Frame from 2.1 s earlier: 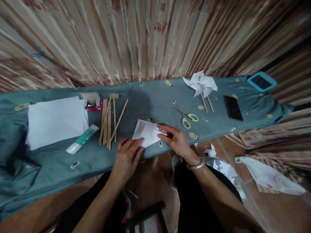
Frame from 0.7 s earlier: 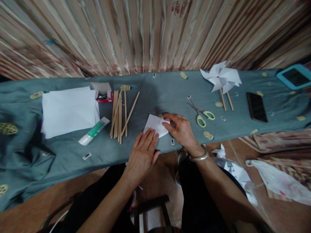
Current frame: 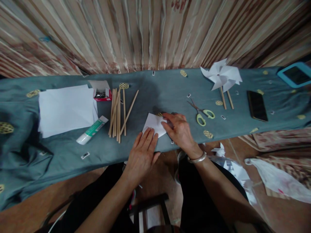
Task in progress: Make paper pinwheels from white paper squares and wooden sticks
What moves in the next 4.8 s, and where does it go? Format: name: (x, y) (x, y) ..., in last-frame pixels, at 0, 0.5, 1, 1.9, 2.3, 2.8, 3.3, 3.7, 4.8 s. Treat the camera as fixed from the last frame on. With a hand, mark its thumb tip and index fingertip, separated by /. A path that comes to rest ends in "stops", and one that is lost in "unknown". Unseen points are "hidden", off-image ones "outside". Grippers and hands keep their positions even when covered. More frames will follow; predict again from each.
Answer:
creased white paper square: (155, 126) (154, 125) (155, 127) (157, 130) (157, 130) (166, 128) (169, 134) (161, 123) (160, 113)
left hand: (158, 151)/(158, 135) (157, 151)/(158, 135) (150, 155)/(153, 139) (139, 157)/(139, 141) (144, 145)/(142, 126) (147, 142)/(153, 139) (148, 142)/(154, 139) (152, 126)/(153, 119) (157, 128)/(153, 116)
right hand: (163, 122)/(161, 115) (160, 131)/(163, 115) (163, 128)/(167, 114) (185, 120)/(180, 110) (173, 130)/(170, 117) (190, 127)/(185, 117) (183, 134)/(180, 134) (181, 130)/(176, 129) (202, 119)/(201, 114)

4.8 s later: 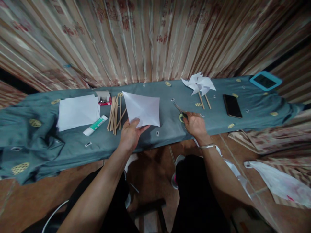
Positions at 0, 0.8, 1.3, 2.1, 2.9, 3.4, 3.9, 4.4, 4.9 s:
creased white paper square: (143, 109) (132, 104) (131, 104) (154, 112) (124, 100) (130, 102) stops
green-handled scissors: (183, 113) (169, 125) (171, 129) (172, 112) (156, 141) (153, 140) stops
left hand: (140, 119)/(139, 112) (129, 114)/(127, 109) (128, 115)/(125, 110) (157, 123)/(153, 121) (133, 112)/(125, 103) (139, 113)/(130, 104) stops
right hand: (183, 117)/(184, 114) (175, 131)/(171, 125) (169, 136)/(167, 127) (163, 119)/(168, 113) (153, 150)/(149, 144) (150, 150)/(146, 145) stops

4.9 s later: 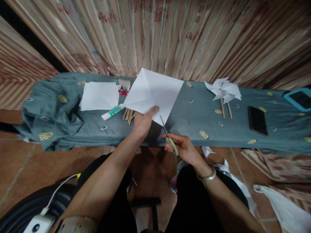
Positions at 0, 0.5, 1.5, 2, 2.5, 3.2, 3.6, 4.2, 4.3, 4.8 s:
creased white paper square: (154, 95) (155, 97) (161, 103) (164, 104) (165, 106) (165, 106) (165, 107) (165, 107) (165, 106) (160, 105)
green-handled scissors: (168, 136) (169, 135) (170, 134) (171, 133) (172, 133) (172, 133) (172, 133) (172, 133) (172, 134) (200, 125)
left hand: (160, 107)/(152, 98) (159, 112)/(155, 103) (164, 117)/(159, 113) (165, 120)/(161, 116) (166, 121)/(162, 121) (166, 122)/(162, 119) (166, 122)/(162, 119) (167, 122)/(162, 117) (166, 121)/(161, 116) (156, 119)/(154, 111)
right hand: (164, 144)/(161, 138) (167, 143)/(162, 138) (167, 142)/(162, 137) (167, 141)/(164, 140) (166, 141)/(166, 139) (166, 141)/(166, 140) (166, 141)/(167, 141) (165, 142)/(165, 139) (165, 143)/(165, 139) (196, 129)/(188, 125)

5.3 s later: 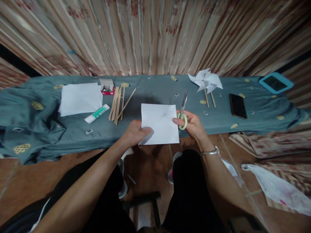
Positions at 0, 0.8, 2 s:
creased white paper square: (159, 124) (157, 111) (143, 93)
green-handled scissors: (183, 113) (181, 107) (161, 134)
left hand: (150, 131)/(150, 133) (151, 108)/(150, 105) (135, 97)/(132, 92)
right hand: (172, 121)/(174, 115) (169, 109)/(173, 111) (155, 141)/(152, 138)

